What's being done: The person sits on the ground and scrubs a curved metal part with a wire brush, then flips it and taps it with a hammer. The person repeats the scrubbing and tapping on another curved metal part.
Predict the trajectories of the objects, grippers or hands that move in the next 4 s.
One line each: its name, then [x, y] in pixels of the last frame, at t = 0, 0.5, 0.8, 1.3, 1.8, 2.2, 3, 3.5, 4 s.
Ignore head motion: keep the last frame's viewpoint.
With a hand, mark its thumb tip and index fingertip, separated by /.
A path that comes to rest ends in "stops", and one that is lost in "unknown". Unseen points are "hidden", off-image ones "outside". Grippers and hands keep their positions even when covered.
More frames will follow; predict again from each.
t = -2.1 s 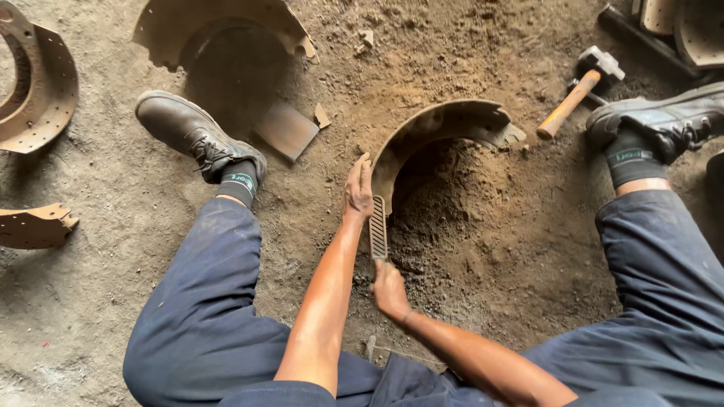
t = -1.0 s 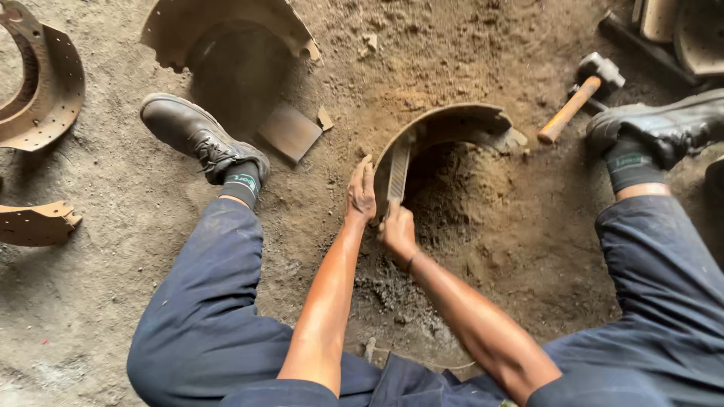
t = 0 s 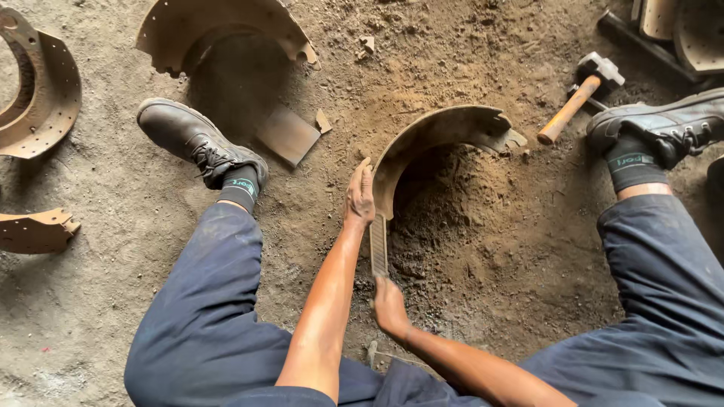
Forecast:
wire brush: [379, 252] [383, 232] [385, 205] [380, 228] [386, 214] [385, 203] [393, 181] [386, 202] [390, 225]
right hand: [381, 253]/[370, 266] [388, 239]/[383, 255] [388, 225]/[381, 243] [385, 236]/[375, 254] [388, 216]/[376, 239] [389, 211]/[377, 231] [398, 192]/[385, 216] [389, 212]/[379, 233] [394, 241]/[388, 247]

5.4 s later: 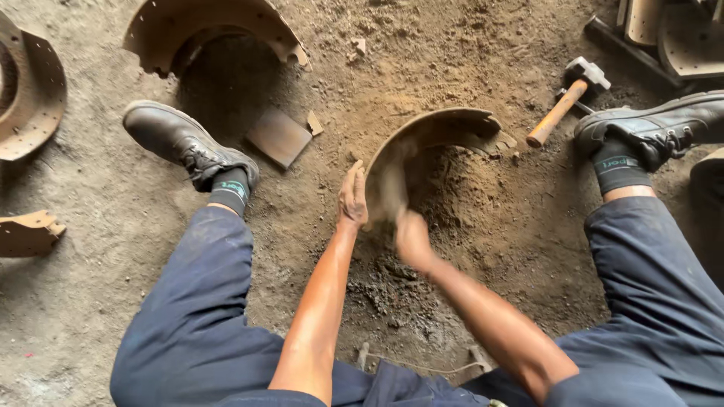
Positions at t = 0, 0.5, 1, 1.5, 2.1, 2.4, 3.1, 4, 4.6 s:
curved metal brake shoe: [409, 136] [406, 134] [400, 148] [432, 166] [414, 173] [413, 184] stops
wire brush: [396, 194] [412, 175] [441, 185] [423, 221] [414, 223] [433, 182] [442, 169] [444, 173] [450, 159]
left hand: [358, 174]/[360, 162] [362, 172]/[362, 161] [384, 205]/[377, 205] [422, 180]/[405, 166] [399, 187]/[394, 172] stops
right hand: [399, 217]/[396, 241] [408, 204]/[401, 219] [444, 207]/[433, 226] [430, 252]/[425, 252] [431, 220]/[420, 233] [433, 202]/[423, 226] [435, 192]/[422, 217] [440, 179]/[427, 208] [442, 178]/[422, 200]

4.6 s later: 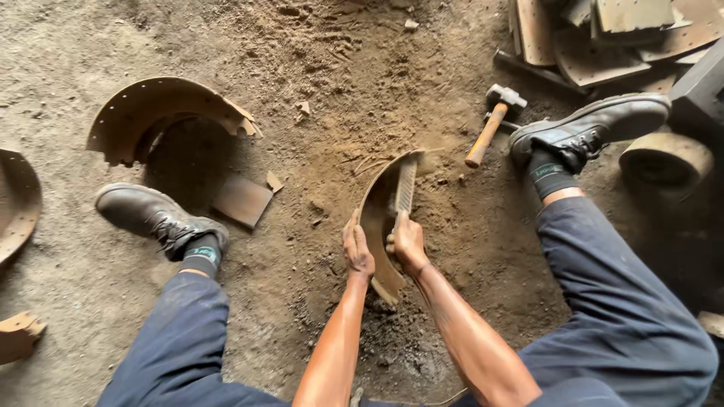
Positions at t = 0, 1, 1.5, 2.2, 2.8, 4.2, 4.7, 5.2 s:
wire brush: [405, 192] [378, 219] [402, 199] [390, 209] [454, 157] [445, 139] [430, 188] [427, 246]
right hand: [401, 210]/[388, 234] [388, 221]/[385, 241] [400, 210]/[391, 238] [397, 212]/[387, 240] [441, 176]/[423, 188] [446, 158]/[433, 175] [434, 203]/[420, 229] [427, 263]/[418, 284]

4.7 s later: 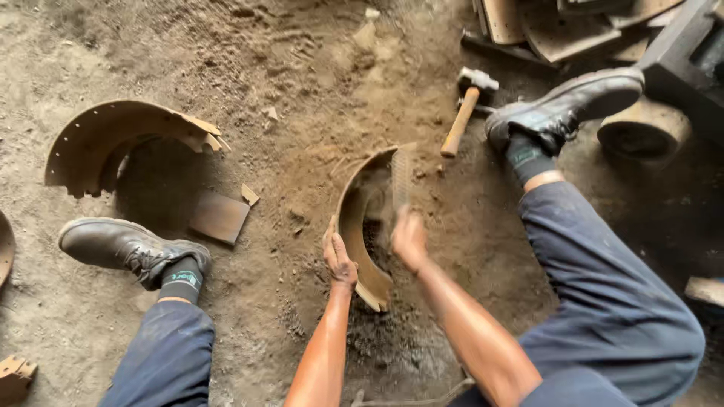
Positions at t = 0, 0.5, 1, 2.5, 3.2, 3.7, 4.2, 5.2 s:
curved metal brake shoe: [352, 215] [354, 221] [353, 220] [353, 220] [347, 223] [348, 228] [348, 231] [348, 225]
wire brush: [402, 185] [405, 245] [410, 192] [405, 184] [385, 197] [417, 181] [388, 212] [414, 183]
right hand: [407, 200]/[396, 228] [407, 262]/[400, 284] [415, 219]/[402, 235] [403, 209]/[389, 228] [391, 218]/[387, 231] [436, 193]/[445, 208] [411, 222]/[414, 220] [429, 203]/[429, 225]

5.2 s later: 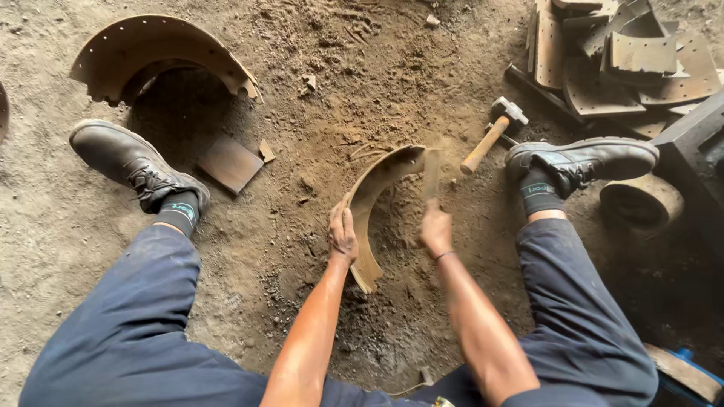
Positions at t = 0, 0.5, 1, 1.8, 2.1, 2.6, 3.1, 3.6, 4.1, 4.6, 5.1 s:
wire brush: [431, 182] [397, 200] [431, 156] [439, 161] [455, 153] [444, 150] [408, 166] [401, 173] [384, 194] [382, 194] [378, 203]
right hand: [439, 205]/[433, 225] [408, 214]/[409, 224] [458, 156]/[464, 157] [468, 161]/[455, 151] [479, 149]/[483, 147] [466, 149]/[471, 144] [440, 152]/[441, 153] [430, 162]/[431, 163] [412, 169]/[415, 168] [413, 171]/[431, 179] [406, 174]/[410, 173]

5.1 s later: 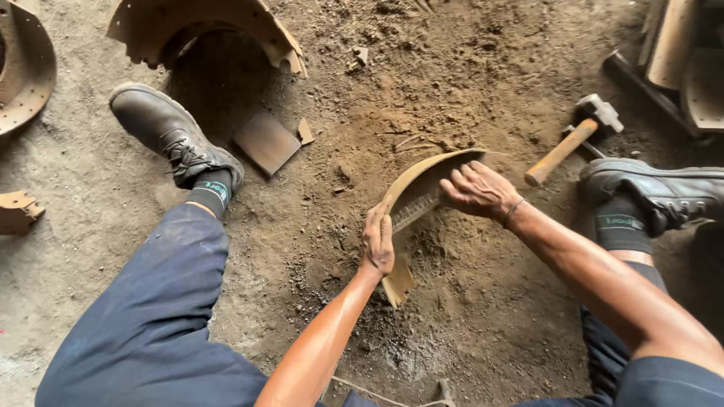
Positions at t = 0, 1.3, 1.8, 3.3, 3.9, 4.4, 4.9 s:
wire brush: [419, 208] [503, 164] [477, 168] [507, 165] [453, 173] [416, 201] [422, 189]
right hand: [457, 183]/[463, 181] [520, 169]/[531, 175] [510, 154]/[526, 156] [529, 154]/[537, 136] [500, 164]/[514, 166] [446, 185]/[461, 186] [487, 153]/[488, 158]

